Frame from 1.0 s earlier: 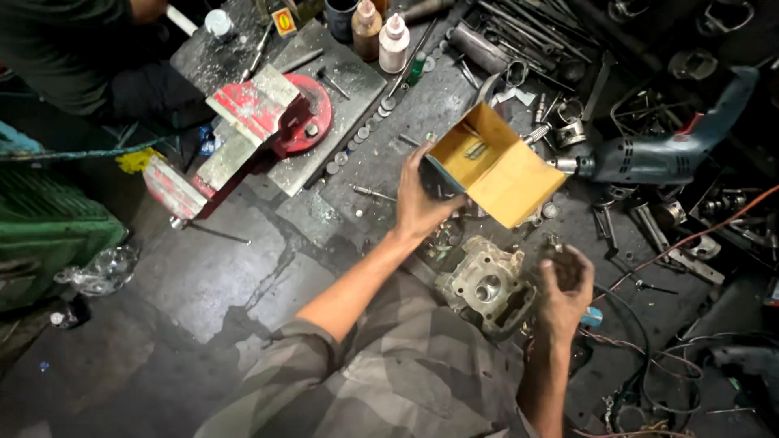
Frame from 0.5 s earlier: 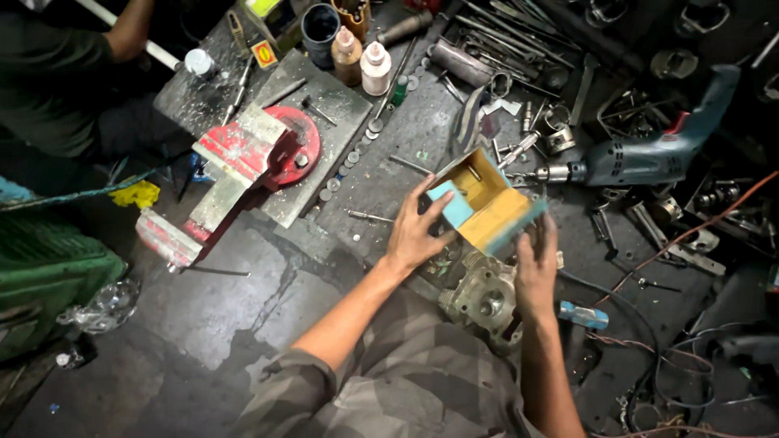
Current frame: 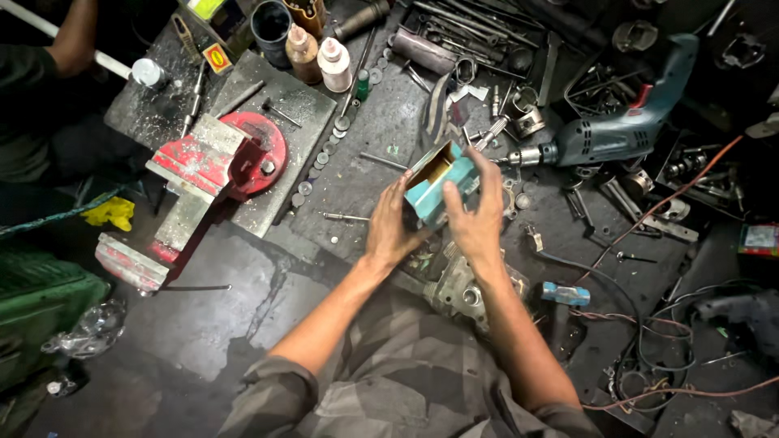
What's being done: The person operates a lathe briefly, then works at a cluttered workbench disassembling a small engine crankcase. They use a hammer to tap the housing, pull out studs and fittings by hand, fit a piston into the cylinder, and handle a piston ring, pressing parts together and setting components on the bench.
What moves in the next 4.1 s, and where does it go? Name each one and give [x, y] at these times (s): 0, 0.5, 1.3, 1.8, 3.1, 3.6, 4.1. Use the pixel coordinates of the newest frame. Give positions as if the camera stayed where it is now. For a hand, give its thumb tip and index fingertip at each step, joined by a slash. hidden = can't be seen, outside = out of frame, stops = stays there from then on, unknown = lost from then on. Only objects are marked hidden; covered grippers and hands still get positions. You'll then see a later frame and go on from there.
small teal cardboard box: [439, 184] [441, 193] [440, 195] [418, 138] [405, 120] stops
dirty striped rag: [439, 118] [439, 118] [439, 118] [439, 118] [506, 295] [477, 296] [341, 305]
left hand: [432, 232]/[404, 174] [430, 237]/[408, 185] [434, 234]/[417, 192] [427, 185]/[388, 148] [538, 300]/[546, 286] [432, 285]/[410, 251] [309, 232]/[351, 213]
right hand: [449, 185]/[472, 152] [442, 185]/[463, 163] [444, 184]/[477, 150] [490, 202]/[523, 171] [488, 237]/[490, 213] [487, 230]/[480, 203] [403, 309]/[387, 273]

